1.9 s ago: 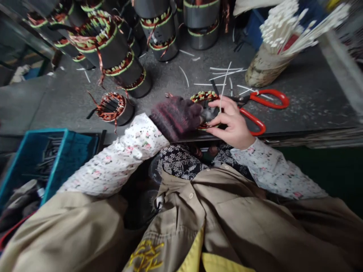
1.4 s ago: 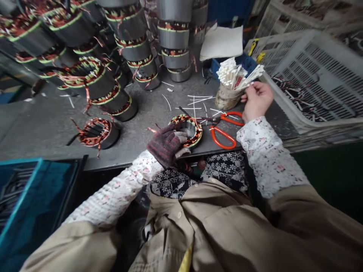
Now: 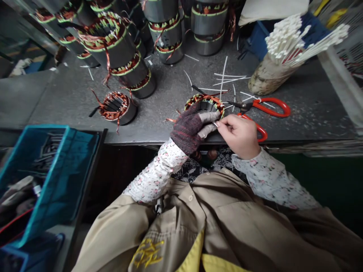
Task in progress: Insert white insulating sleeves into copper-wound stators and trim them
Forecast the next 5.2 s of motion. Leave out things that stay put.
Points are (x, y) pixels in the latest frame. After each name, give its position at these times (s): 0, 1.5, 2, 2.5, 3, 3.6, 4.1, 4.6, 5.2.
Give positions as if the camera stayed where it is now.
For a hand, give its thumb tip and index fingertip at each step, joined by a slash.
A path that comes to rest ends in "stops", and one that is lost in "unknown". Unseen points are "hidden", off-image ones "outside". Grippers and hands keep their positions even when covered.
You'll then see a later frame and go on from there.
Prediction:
copper-wound stator: (204, 112) (215, 113) (214, 114) (206, 109) stops
white insulating sleeve: (223, 77) (227, 86) (224, 84) (207, 68) (208, 68) (208, 66) (211, 68) stops
white insulating sleeve: (218, 122) (235, 73) (230, 76) (215, 77) (215, 78) (216, 76) (217, 77) (219, 78) (220, 78)
white insulating sleeve: hidden hidden hidden (245, 115) (230, 134) (230, 140) (240, 147) (229, 143) (224, 135)
left hand: (215, 125)/(219, 118) (205, 129)/(208, 123) (214, 131)/(211, 130) (219, 128)/(212, 125) (218, 127)/(219, 104) (218, 127)/(211, 122) (218, 128)/(210, 124) (215, 128)/(212, 121) (216, 126)/(220, 99)
right hand: (218, 124)/(220, 132) (221, 133)/(214, 128) unknown

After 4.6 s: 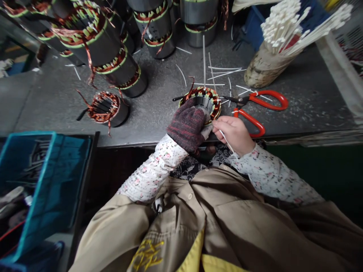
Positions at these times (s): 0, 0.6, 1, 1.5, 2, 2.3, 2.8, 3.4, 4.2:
red-handled scissors: (250, 106) (250, 106) (250, 106) (250, 106) (250, 106) (250, 106) (250, 106) (254, 111) (248, 118)
white insulating sleeve: (204, 60) (205, 60) (201, 60) (199, 63) (202, 61) (203, 60) (216, 67) (208, 69) hidden
white insulating sleeve: (226, 141) (220, 133) (214, 123) (218, 123) (218, 121) (232, 115) (218, 119) (223, 101) (223, 99)
left hand: (211, 126)/(208, 119) (212, 123)/(215, 96) (212, 126)/(210, 94) (212, 118)/(214, 115) (213, 121)/(217, 115) (212, 120)/(211, 113) (217, 131)/(210, 128) (211, 136)/(200, 125) (213, 134)/(202, 123)
right hand: (209, 123)/(217, 133) (212, 126)/(216, 132) (211, 123)/(216, 136) (224, 122)/(217, 125) (213, 121)/(221, 128) (237, 114)/(234, 127) (235, 81)/(236, 101) (255, 115)/(247, 98) (245, 119)/(242, 106)

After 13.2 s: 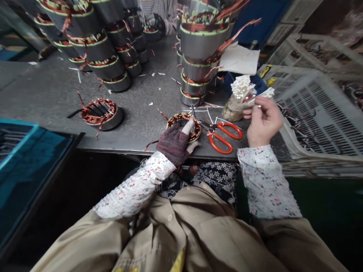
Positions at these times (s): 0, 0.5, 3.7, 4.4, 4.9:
copper-wound stator: (184, 131) (185, 130) (195, 130) (188, 131) (189, 129)
white insulating sleeve: (255, 102) (208, 145) hidden (212, 109) (213, 106)
white insulating sleeve: hidden hidden hidden (255, 102) (207, 150)
left hand: (197, 143)/(194, 119) (197, 144)/(194, 120) (187, 143)/(192, 143) (197, 145)/(196, 140) (198, 145)/(196, 124)
right hand: (255, 106)/(252, 103) (219, 170)/(216, 172) (198, 145)/(201, 142) (244, 107)/(245, 107) (218, 166)/(215, 170)

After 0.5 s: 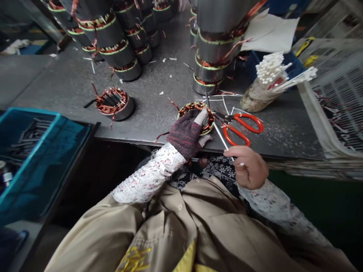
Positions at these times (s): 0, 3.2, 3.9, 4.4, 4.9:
copper-wound stator: (196, 121) (208, 121) (200, 122) stops
white insulating sleeve: (222, 138) hidden (230, 97) (232, 93) (232, 93)
white insulating sleeve: hidden hidden (286, 87) (220, 144) hidden
left hand: (209, 137)/(208, 110) (198, 136)/(204, 135) (210, 138)/(208, 133) (211, 138)/(210, 115) (210, 137)/(210, 111)
right hand: (234, 166)/(230, 168) (210, 138)/(214, 135) (270, 94)/(271, 94) (233, 161)/(228, 165) unknown

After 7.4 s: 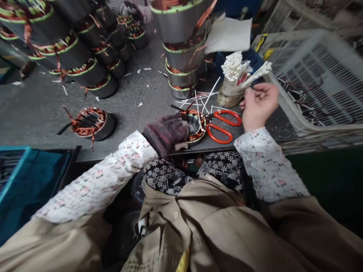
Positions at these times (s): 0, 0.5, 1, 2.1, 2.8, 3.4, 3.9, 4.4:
copper-wound stator: (191, 127) (182, 126) (185, 125) (182, 125) stops
white insulating sleeve: (210, 95) (188, 87) stops
white insulating sleeve: (197, 108) (192, 99) (196, 96) stops
white insulating sleeve: (255, 77) (253, 75) (216, 131) hidden hidden (205, 149) (219, 158) (211, 159)
left hand: (188, 146)/(187, 140) (194, 139)/(189, 136) (197, 142)/(189, 135) (194, 140)/(191, 118) stops
right hand: (245, 88)/(251, 90) (245, 86)/(253, 83) (220, 147)/(216, 146) unknown

